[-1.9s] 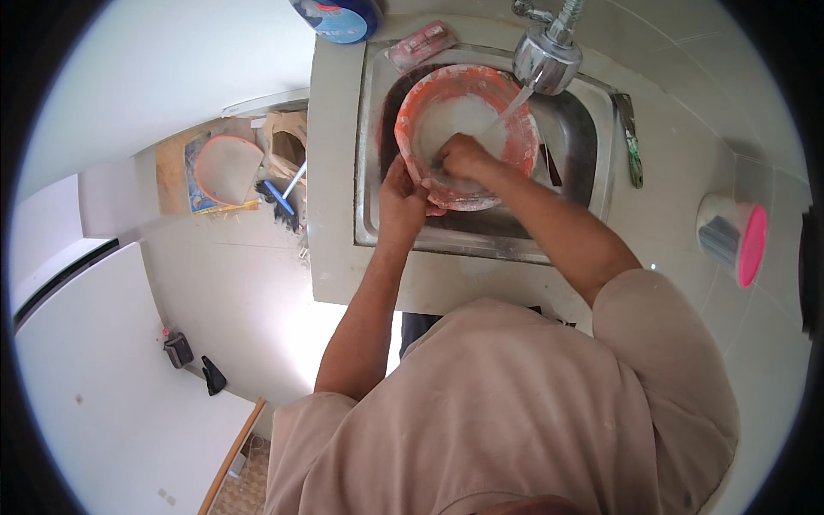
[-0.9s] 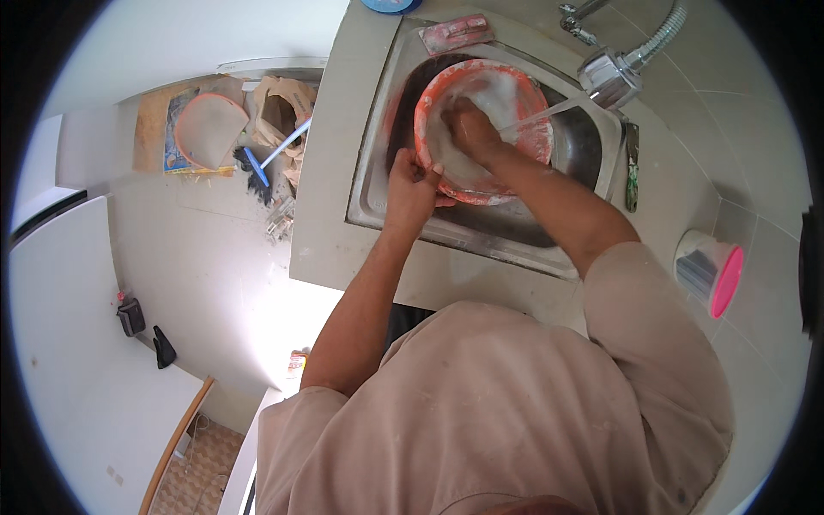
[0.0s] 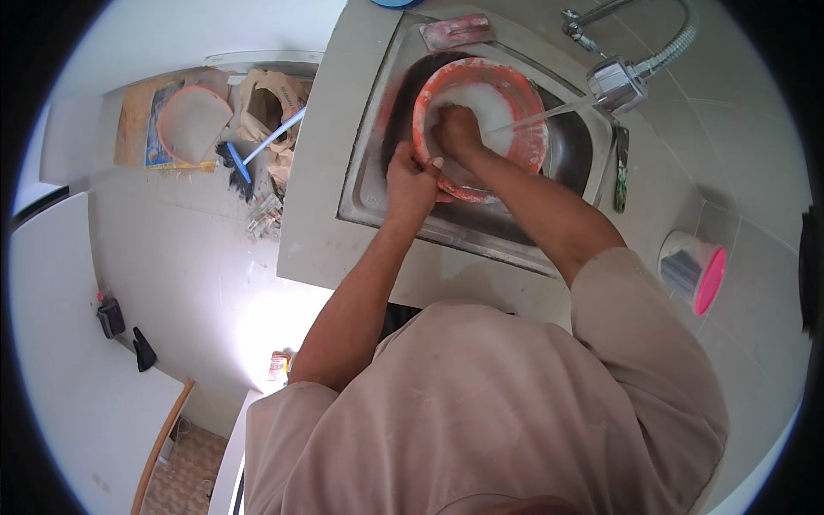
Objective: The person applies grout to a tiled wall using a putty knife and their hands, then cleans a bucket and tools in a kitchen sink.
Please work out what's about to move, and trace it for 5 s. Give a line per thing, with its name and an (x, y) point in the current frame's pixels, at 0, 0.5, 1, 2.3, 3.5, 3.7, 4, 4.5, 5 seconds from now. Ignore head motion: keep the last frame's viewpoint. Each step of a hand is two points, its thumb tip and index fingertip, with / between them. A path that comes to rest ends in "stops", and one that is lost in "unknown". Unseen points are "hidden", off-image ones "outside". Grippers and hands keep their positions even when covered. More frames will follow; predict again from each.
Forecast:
orange plastic bucket: (480, 130) (480, 131) (480, 131) (481, 130) (501, 130) (484, 132) (491, 136) (497, 129) (492, 128)
teal scouring pad: (477, 122) (467, 129) hidden (487, 102) hidden hidden hidden hidden hidden
left hand: (439, 160)/(430, 154) (440, 158)/(431, 153) (442, 161)/(435, 152) (442, 159)/(430, 151) (458, 147)/(452, 136) (435, 150)/(428, 142) (448, 148)/(439, 139) (460, 145)/(444, 129) (448, 143)/(437, 133)
right hand: (439, 126)/(437, 122) (470, 135)/(469, 130) (446, 112)/(446, 106) (504, 123)/(500, 120) (467, 129)/(467, 122) (471, 152)/(472, 152) (495, 127)/(496, 121) (476, 135)/(466, 140) (463, 148)/(474, 141)

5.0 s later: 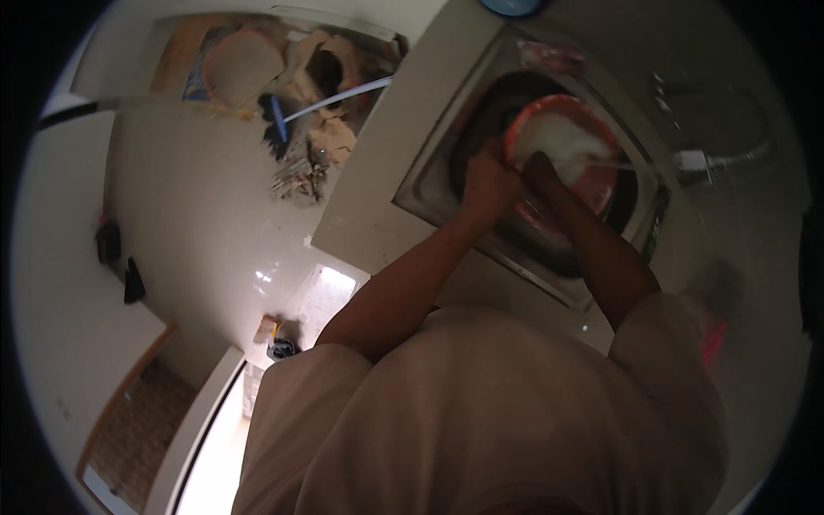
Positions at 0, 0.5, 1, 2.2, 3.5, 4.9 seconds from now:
orange plastic bucket: (561, 161) (560, 174) (568, 182) (547, 154) (549, 159) (562, 172)
teal scouring pad: hidden (531, 196) (572, 215) (539, 128) hidden (598, 181)
left hand: (516, 162)/(507, 148) (517, 175)/(511, 169) (540, 169)/(530, 173) (549, 168)/(536, 148) (533, 188)/(529, 174) (545, 162)/(544, 128)
right hand: (516, 166)/(526, 162) (534, 182)/(522, 172) (582, 224)/(584, 205) (531, 121)/(520, 112) (505, 155)/(494, 144) (568, 184)/(583, 178)

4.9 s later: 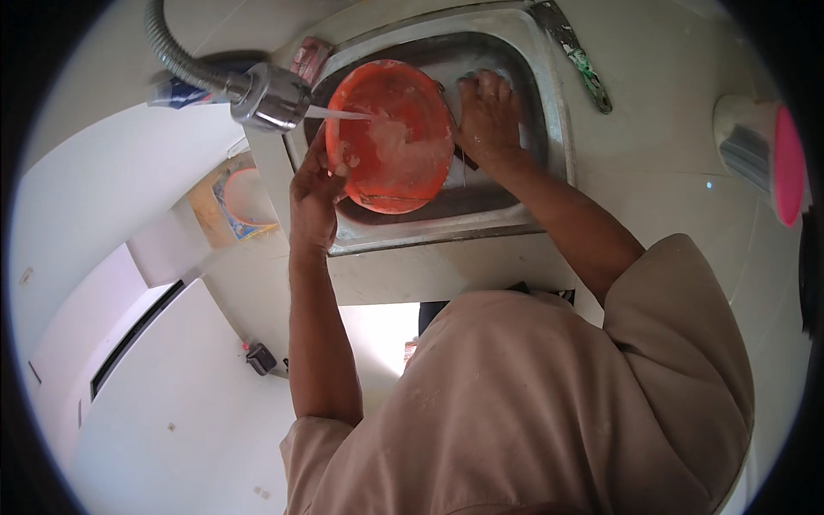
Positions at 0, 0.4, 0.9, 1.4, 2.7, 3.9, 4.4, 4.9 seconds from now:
teal scouring pad: (470, 80) (492, 78) stops
small dark-edged metal scraper: (466, 157) (470, 131) (357, 114) hidden hidden hidden hidden hidden
left hand: (345, 164)/(337, 132) (326, 156)/(327, 131) (331, 136)/(328, 116) (334, 143)/(332, 122) (322, 136)/(322, 118) (331, 114)/(333, 102) (331, 119)/(336, 104) (375, 104)/(373, 89)
right hand: (454, 111)/(461, 91) (487, 137)/(486, 127) (381, 108)/(375, 106) (378, 123)/(367, 118) (340, 139)/(331, 148) (367, 107)/(357, 96) (423, 140)/(420, 136) (390, 120)/(378, 111)

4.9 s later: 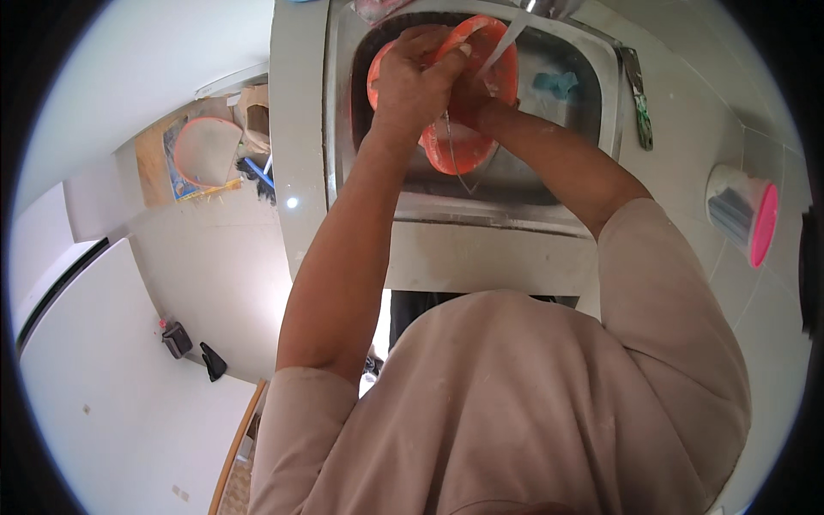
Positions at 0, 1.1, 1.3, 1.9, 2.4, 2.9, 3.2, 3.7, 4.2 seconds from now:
orange plastic bucket: (451, 94) (433, 95) (419, 91) (411, 86) (408, 85) (413, 85) (423, 89) stops
left hand: (460, 52)/(449, 40) (394, 59)/(393, 44) (371, 55)/(372, 41) (356, 44)/(364, 33) (351, 45)/(365, 30) (356, 50)/(363, 38) (371, 54)/(373, 42) (372, 62)/(373, 46) (377, 62)/(377, 49)
right hand: (432, 82)/(419, 70) (369, 104)/(365, 111) (354, 56)/(339, 59) (353, 105)/(348, 104) (345, 57)/(337, 65) (352, 93)/(346, 88) (389, 80)/(388, 80) (378, 111)/(376, 116) (410, 104)/(410, 101)

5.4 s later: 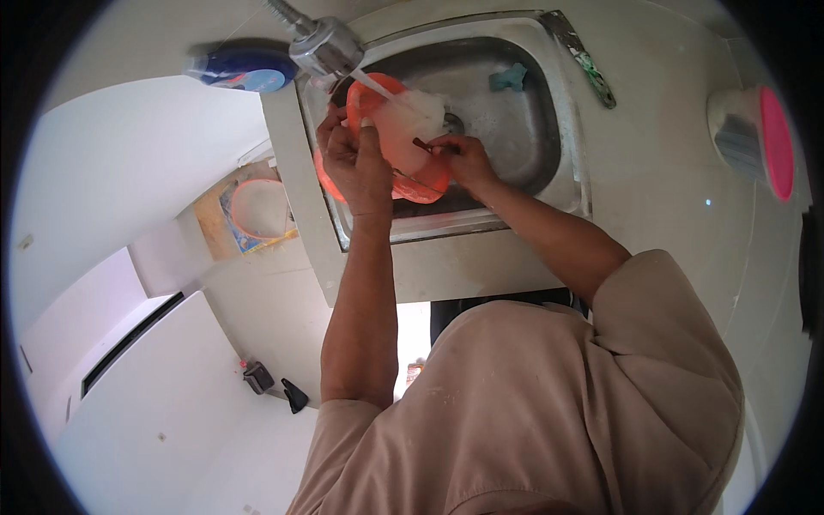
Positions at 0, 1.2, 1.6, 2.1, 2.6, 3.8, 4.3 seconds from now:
orange plastic bucket: (384, 142) (413, 113) (430, 111) (414, 111) (424, 106) (418, 117) (409, 118)
small dark-edged metal scraper: (429, 147) (415, 104) (404, 91) (392, 115) (385, 109) hidden hidden
left hand: (368, 122)/(370, 137) (354, 139)/(359, 137) (383, 137)/(374, 119) (366, 137)/(363, 124) (373, 134)/(376, 121) (380, 155)/(364, 131) (373, 150)/(369, 135)
right hand: (436, 152)/(429, 147) (421, 104)/(420, 105) (409, 77)/(407, 75) (390, 116)/(387, 117) (387, 96)/(384, 96) (422, 150)/(423, 143) (418, 161)/(422, 154)

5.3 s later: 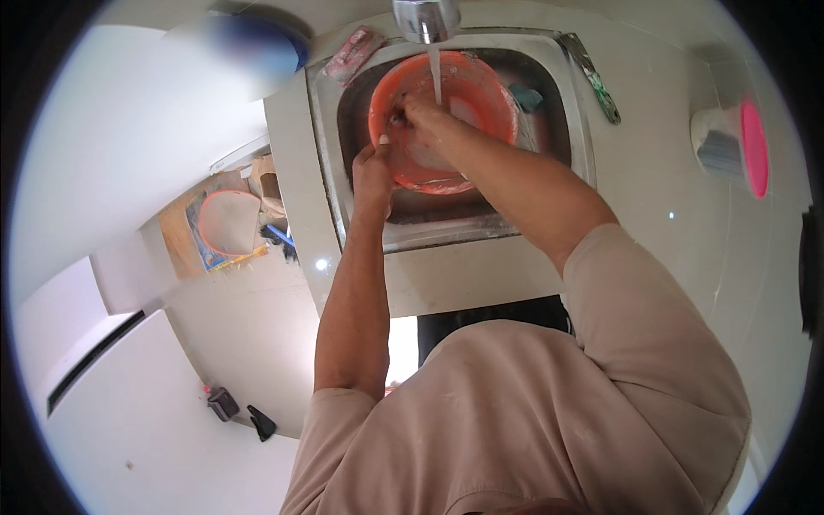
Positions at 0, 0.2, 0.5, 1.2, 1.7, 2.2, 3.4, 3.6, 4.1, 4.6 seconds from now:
orange plastic bucket: (443, 122) (430, 124) (430, 122) (435, 133) (465, 132) (454, 132) (388, 129) (429, 122) (456, 119) (446, 121)
small dark-edged metal scraper: (398, 118) (422, 85) (422, 114) hidden hidden (439, 190) (438, 114) (437, 104) (460, 95) (400, 119)
left hand: (382, 133)/(398, 143) (382, 117)/(379, 133) (390, 94)/(386, 100) (386, 128)/(383, 120) (408, 127)/(404, 113) (392, 127)/(391, 121) (449, 137)/(443, 139) (396, 120)/(391, 123) (389, 109)/(390, 122) (370, 122)/(386, 126)
right hand: (398, 102)/(397, 102) (434, 92)/(430, 84) (433, 111)/(419, 103) (407, 141)/(405, 140) (458, 157)/(451, 150) (454, 199)/(452, 195) (405, 109)/(396, 107) (443, 101)/(445, 95) (471, 99)/(468, 91) (411, 107)/(406, 110)

